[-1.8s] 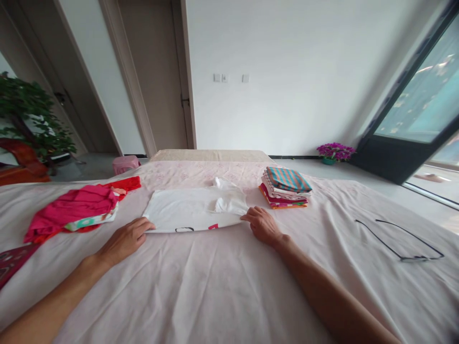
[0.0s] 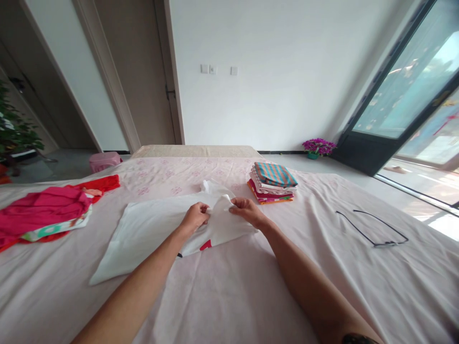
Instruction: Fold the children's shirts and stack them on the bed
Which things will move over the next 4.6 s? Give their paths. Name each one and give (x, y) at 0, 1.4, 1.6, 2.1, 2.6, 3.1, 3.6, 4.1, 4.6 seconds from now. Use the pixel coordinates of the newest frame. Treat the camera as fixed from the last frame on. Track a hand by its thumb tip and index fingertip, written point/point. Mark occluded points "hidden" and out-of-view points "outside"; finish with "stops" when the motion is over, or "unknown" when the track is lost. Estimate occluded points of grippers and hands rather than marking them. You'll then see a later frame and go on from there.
left hand: (209, 217)/(211, 209) (204, 211)/(208, 210) (200, 211)/(204, 212) (206, 210)/(207, 213) (223, 228)/(224, 218) (216, 239)/(220, 222) (163, 213)/(169, 210) (137, 206)/(137, 198) (123, 218)/(125, 214)
right hand: (230, 210)/(229, 209) (233, 233)/(217, 228) (232, 236)/(216, 232) (232, 237)/(216, 232) (238, 217)/(230, 217) (243, 227)/(240, 228) (229, 197)/(225, 193) (213, 192)/(217, 185) (223, 197)/(222, 195)

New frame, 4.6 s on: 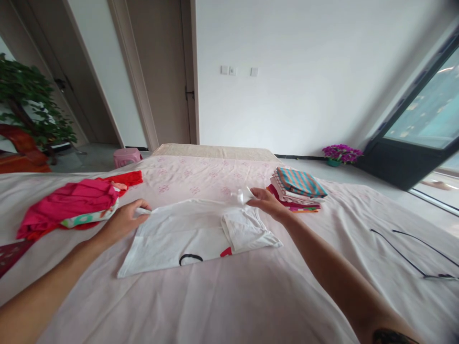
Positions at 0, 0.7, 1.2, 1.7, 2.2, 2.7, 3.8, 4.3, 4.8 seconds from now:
white printed children's shirt: (197, 232) (200, 240) (199, 241) (206, 241) (197, 239) stops
left hand: (148, 215)/(149, 211) (131, 255)/(142, 255) (137, 257)/(147, 257) (213, 237)/(216, 228) (223, 236)/(230, 229) (245, 248)/(247, 230) (190, 242)/(190, 224) (148, 238)/(140, 223) (144, 243)/(136, 243)
right hand: (247, 203)/(245, 201) (266, 239)/(253, 235) (243, 218)/(245, 217) (246, 217)/(241, 209) (250, 215)/(249, 210) (258, 210)/(251, 204) (237, 232)/(233, 216) (237, 232)/(233, 217) (232, 238)/(225, 220)

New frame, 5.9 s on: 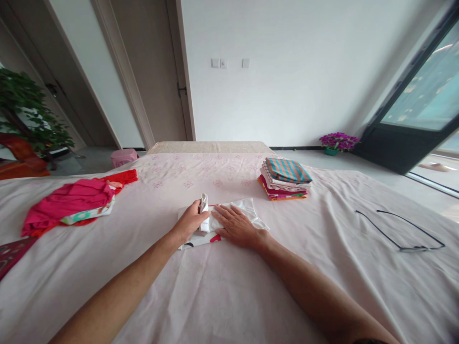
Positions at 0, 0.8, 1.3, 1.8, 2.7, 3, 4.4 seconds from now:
white printed children's shirt: (214, 222) (215, 220) (213, 221) (212, 221) (218, 222) (227, 220) (233, 220)
left hand: (211, 212)/(209, 208) (207, 231)/(205, 215) (199, 227)/(197, 210) (190, 224)/(191, 218) (222, 203)/(219, 193) (232, 201)/(227, 194) (236, 227)/(233, 214)
right hand: (217, 232)/(213, 213) (221, 230)/(212, 213) (221, 225)/(213, 214) (222, 224)/(216, 221) (218, 236)/(214, 235) (224, 241)/(217, 237) (243, 218)/(238, 214)

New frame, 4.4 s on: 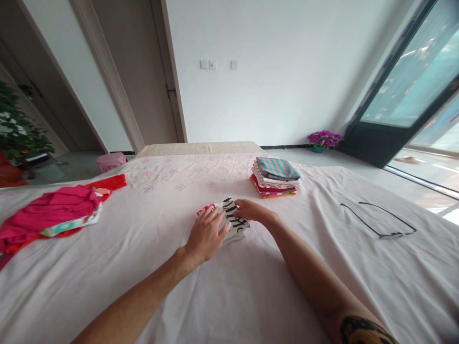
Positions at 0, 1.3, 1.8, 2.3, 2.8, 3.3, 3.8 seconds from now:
left hand: (229, 227)/(226, 214) (217, 217)/(220, 223) (215, 217)/(218, 224) (214, 217)/(217, 225) (228, 228)/(231, 215) (225, 226)/(222, 212) (225, 232)/(220, 215)
right hand: (236, 217)/(231, 214) (244, 228)/(242, 225) (237, 228)/(230, 226) (237, 225)/(234, 228) (236, 225)/(237, 225) (225, 200)/(220, 193) (223, 218)/(220, 205)

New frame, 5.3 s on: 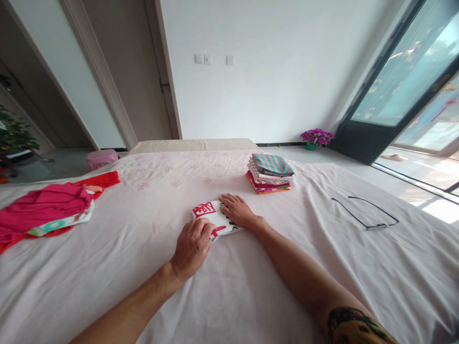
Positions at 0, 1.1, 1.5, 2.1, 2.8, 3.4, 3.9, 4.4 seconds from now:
white printed children's shirt: (216, 219) (217, 218) (216, 218) (216, 218) (215, 214) (212, 206) (210, 203) (215, 201)
left hand: (205, 236)/(216, 228) (209, 242)/(213, 236) (201, 236)/(211, 238) (204, 236)/(213, 235) (200, 227)/(207, 225) (194, 215)/(195, 213) (201, 223)/(207, 221) (205, 229)/(213, 219)
right hand: (221, 208)/(219, 200) (222, 208)/(219, 200) (222, 208)/(219, 200) (222, 208)/(219, 200) (223, 205)/(220, 198) (224, 211)/(223, 215) (211, 202)/(208, 201) (221, 202)/(221, 195)

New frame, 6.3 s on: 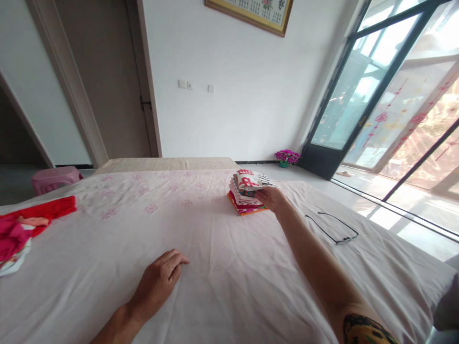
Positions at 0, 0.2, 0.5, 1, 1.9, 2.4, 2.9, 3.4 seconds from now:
right hand: (261, 188)/(261, 183) (259, 196)/(258, 193) (256, 187)/(255, 183) (248, 186)/(245, 181) (247, 184)/(244, 180) (244, 184)/(244, 182) (245, 184)/(241, 183) (249, 187)/(243, 185)

